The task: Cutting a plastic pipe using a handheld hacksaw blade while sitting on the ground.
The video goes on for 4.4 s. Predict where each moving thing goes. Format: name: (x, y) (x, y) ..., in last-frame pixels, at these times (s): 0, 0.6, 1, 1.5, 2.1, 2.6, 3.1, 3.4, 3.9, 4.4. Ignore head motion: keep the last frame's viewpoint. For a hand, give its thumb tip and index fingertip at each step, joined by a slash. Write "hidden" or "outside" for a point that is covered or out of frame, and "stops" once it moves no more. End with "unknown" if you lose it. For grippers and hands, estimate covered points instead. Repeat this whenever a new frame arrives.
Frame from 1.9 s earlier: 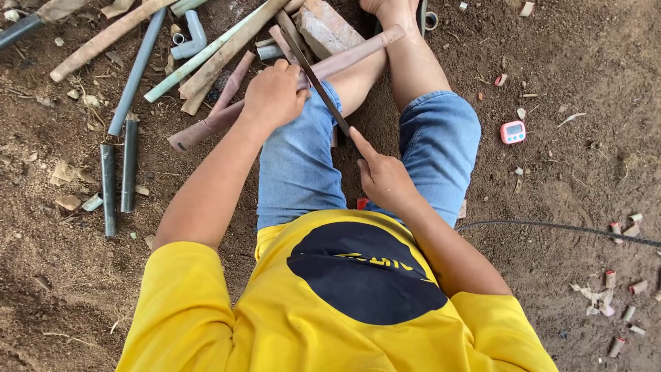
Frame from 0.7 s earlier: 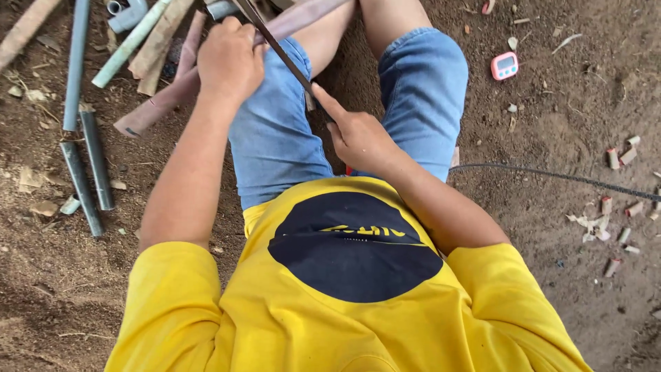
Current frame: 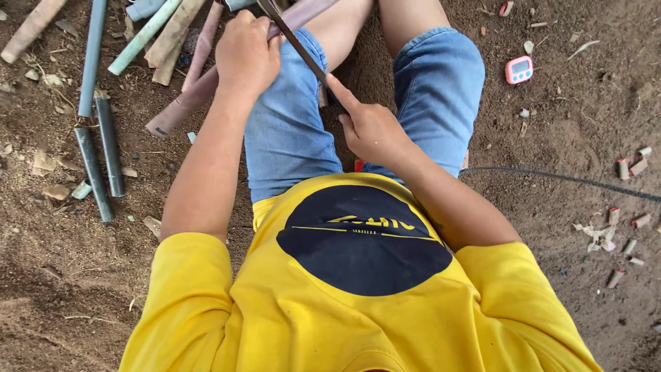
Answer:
dark hand saw blade: (305, 56) (298, 48) (302, 52) (295, 47) (293, 44) (291, 42) (293, 45) (292, 39) (293, 47) (294, 47)
left hand: (277, 36)/(268, 29) (277, 39)/(268, 27) (279, 41)/(271, 27) (277, 42)/(271, 37) (280, 51)/(269, 43) (276, 42)/(270, 34) (276, 40)/(272, 33) (282, 47)/(274, 40) (281, 49)/(272, 35) (280, 48)/(271, 36)
right hand: (348, 118)/(332, 74) (340, 113)/(326, 68) (350, 126)/(337, 79) (343, 119)/(330, 75) (335, 109)/(322, 71) (341, 114)/(326, 71) (344, 117)/(329, 73) (335, 104)/(323, 66) (339, 112)/(327, 74) (337, 111)/(326, 76)

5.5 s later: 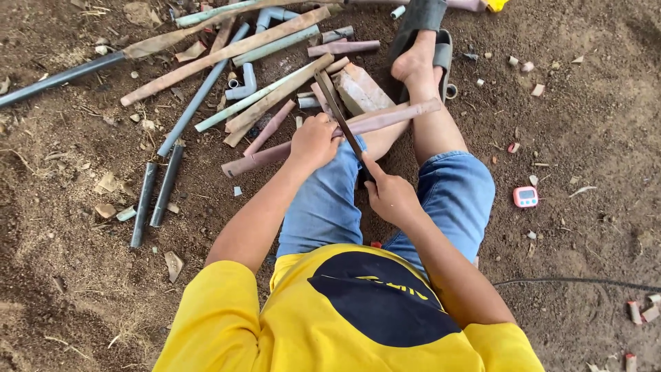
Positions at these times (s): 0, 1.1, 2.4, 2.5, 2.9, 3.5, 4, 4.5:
dark hand saw blade: (349, 135) (351, 138) (350, 135) (353, 139) (357, 142) (353, 148) (348, 139) (351, 143)
right hand: (372, 183)/(367, 155) (372, 189)/(368, 160) (373, 182)/(369, 154) (378, 186)/(374, 160) (384, 200)/(383, 167) (383, 208)/(380, 175) (376, 193)/(371, 162) (379, 195)/(374, 163)

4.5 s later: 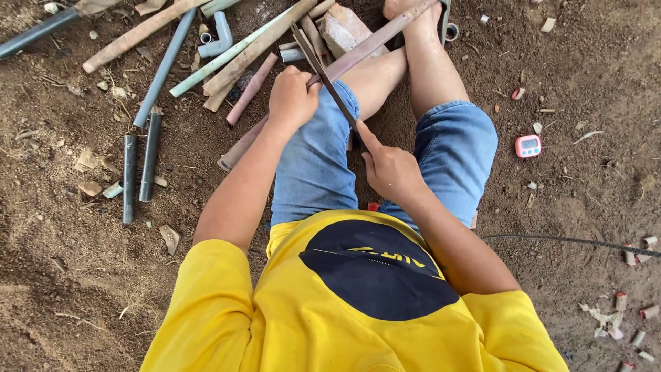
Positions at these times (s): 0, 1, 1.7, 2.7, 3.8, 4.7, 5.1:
long pinkish plastic pipe: (323, 75) (324, 77) (330, 78) (322, 83) (305, 78) (314, 82) (316, 83)
left hand: (316, 84)/(312, 88) (324, 90)/(318, 85) (331, 91)/(325, 83) (322, 88)/(320, 83) (309, 82)/(310, 77) (314, 89)/(312, 84) (317, 92)/(312, 83)
right hand: (370, 155)/(363, 120) (380, 151)/(371, 119) (366, 140)/(364, 105) (369, 155)/(361, 117) (357, 159)/(354, 118) (362, 166)/(360, 122) (358, 165)/(354, 121)

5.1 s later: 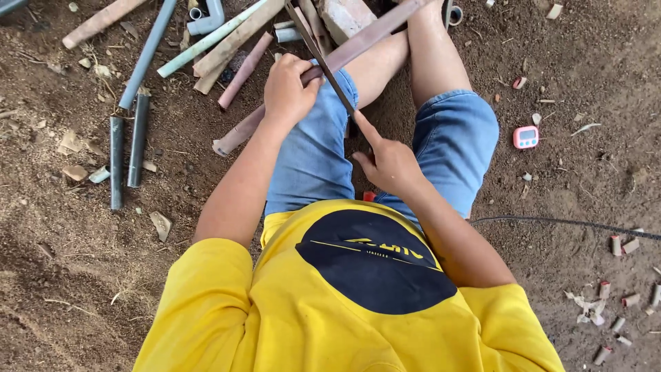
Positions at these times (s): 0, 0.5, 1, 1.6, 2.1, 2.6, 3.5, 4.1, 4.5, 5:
long pinkish plastic pipe: (318, 69) (320, 74) (316, 74) (309, 72) (307, 75) (306, 74) (304, 73) (303, 71) (298, 72) (304, 73)
left hand: (318, 80)/(314, 69) (318, 87)/(313, 76) (315, 84)/(308, 73) (311, 78)/(305, 70) (311, 82)/(304, 72) (311, 82)/(303, 71) (307, 80)/(301, 72) (309, 80)/(301, 69) (304, 79)/(296, 69) (308, 83)/(301, 70)

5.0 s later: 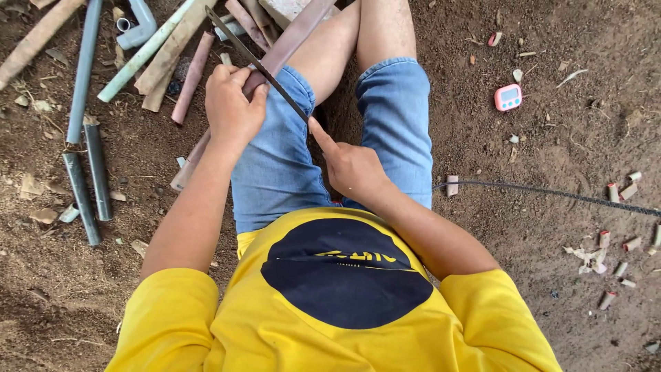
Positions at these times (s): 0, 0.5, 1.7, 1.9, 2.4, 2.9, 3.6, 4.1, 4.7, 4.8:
long pinkish plastic pipe: (257, 76) (257, 75) (267, 68) (269, 69) (265, 67) (267, 69) (268, 68) (259, 58) (265, 65) (268, 67)
dark hand saw blade: (282, 91) (283, 92) (296, 88) (288, 80) (291, 87) (292, 88) (282, 78) (283, 78) (282, 75) (278, 68)
left hand: (263, 88)/(254, 74) (263, 84)/(254, 75) (271, 75)/(264, 63) (271, 75)/(266, 66) (269, 73)/(264, 64) (268, 74)/(264, 63) (265, 70)/(265, 68) (262, 63)/(260, 62) (264, 68)/(262, 59) (267, 69)/(267, 69)
right hand: (329, 155)/(315, 118) (332, 152)/(317, 116) (341, 149)/(328, 112) (329, 140)/(315, 102) (333, 146)/(320, 108) (338, 151)/(324, 112) (328, 137)/(310, 100) (328, 136)/(309, 97) (328, 132)/(309, 95) (323, 129)/(306, 89)

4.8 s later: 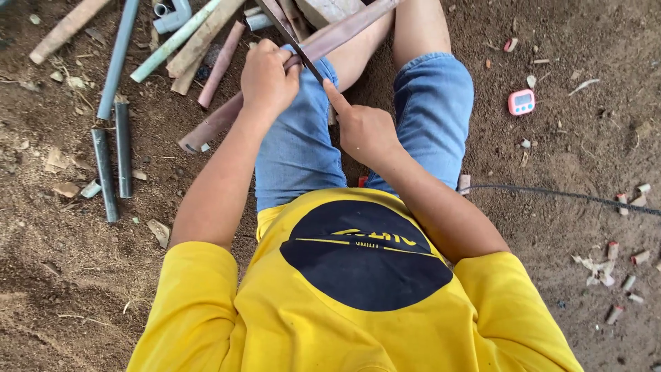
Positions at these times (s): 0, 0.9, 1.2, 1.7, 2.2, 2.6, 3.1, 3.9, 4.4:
long pinkish plastic pipe: (292, 62) (296, 56) (289, 50) (294, 52) (294, 53) (292, 52) (256, 36) (274, 48) (299, 60)
dark hand saw blade: (305, 60) (309, 61) (311, 64) (311, 61) (306, 57) (310, 68) (307, 77) (312, 77) (316, 73)
left hand: (292, 64)/(291, 64) (299, 68)/(293, 56) (294, 60)/(289, 51) (299, 65)/(294, 51) (297, 65)/(291, 52) (296, 68)/(287, 59) (258, 44)/(255, 39) (274, 53)/(272, 41) (302, 70)/(295, 59)
right hand: (344, 120)/(330, 81) (351, 116)/(335, 81) (355, 127)/(342, 92) (348, 129)/(338, 89) (340, 125)/(330, 83) (353, 138)/(344, 96) (353, 143)/(338, 107) (358, 150)/(344, 113) (358, 149)/(348, 113)

